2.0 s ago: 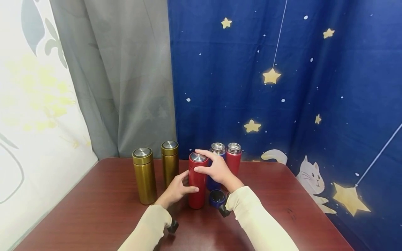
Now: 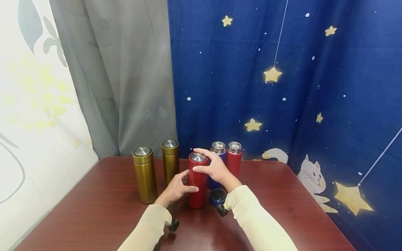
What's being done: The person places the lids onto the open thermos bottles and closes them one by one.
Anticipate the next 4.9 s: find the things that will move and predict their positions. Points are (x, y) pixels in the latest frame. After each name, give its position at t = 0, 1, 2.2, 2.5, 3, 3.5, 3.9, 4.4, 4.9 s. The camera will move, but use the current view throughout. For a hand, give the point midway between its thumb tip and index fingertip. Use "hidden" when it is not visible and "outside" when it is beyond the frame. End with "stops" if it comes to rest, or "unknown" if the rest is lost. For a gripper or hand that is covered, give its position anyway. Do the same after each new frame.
red thermos bottle: (197, 188) (197, 188) (196, 184) (196, 182) (195, 181) (194, 178) (194, 177) (194, 175) (193, 173)
red lid with silver top: (199, 160) (198, 159) (196, 156) (195, 154) (195, 153) (194, 151) (194, 150) (194, 148) (193, 147)
left hand: (195, 179) (195, 178) (193, 174) (192, 172) (192, 170) (191, 169) (190, 167) (189, 165) (188, 163)
right hand: (191, 158) (189, 158) (205, 174) (208, 179) (210, 183) (211, 187) (212, 189) (211, 191) (211, 195)

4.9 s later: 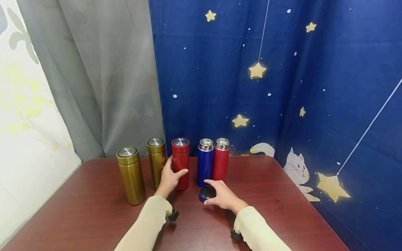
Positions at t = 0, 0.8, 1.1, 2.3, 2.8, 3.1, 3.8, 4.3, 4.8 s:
blue lid with black top: (207, 195) (207, 194) (208, 193) (210, 187) (210, 184) (212, 182) (214, 178) stops
left hand: (177, 161) (176, 161) (174, 163) (175, 171) (185, 173) (191, 172) (196, 170) stops
right hand: (200, 192) (201, 193) (202, 191) (204, 185) (205, 182) (207, 180) (210, 176) (209, 173) (209, 172)

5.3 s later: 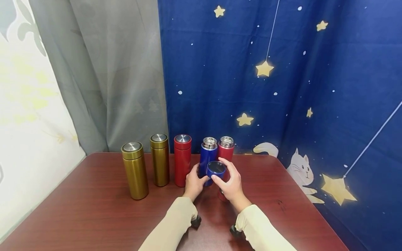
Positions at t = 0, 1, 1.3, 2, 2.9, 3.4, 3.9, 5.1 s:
blue thermos bottle: (208, 162) (206, 167) (206, 168) (206, 169) (205, 171) (205, 173) stops
blue lid with black top: (216, 170) (218, 164) (219, 163) (218, 160) (218, 155) (215, 153) (212, 151) (208, 149)
left hand: (201, 169) (201, 172) (201, 174) (201, 175) (200, 177) (200, 177) (199, 178) (199, 181)
right hand: (213, 167) (215, 161) (215, 160) (215, 156) (213, 154) (210, 152) (207, 150) (202, 147)

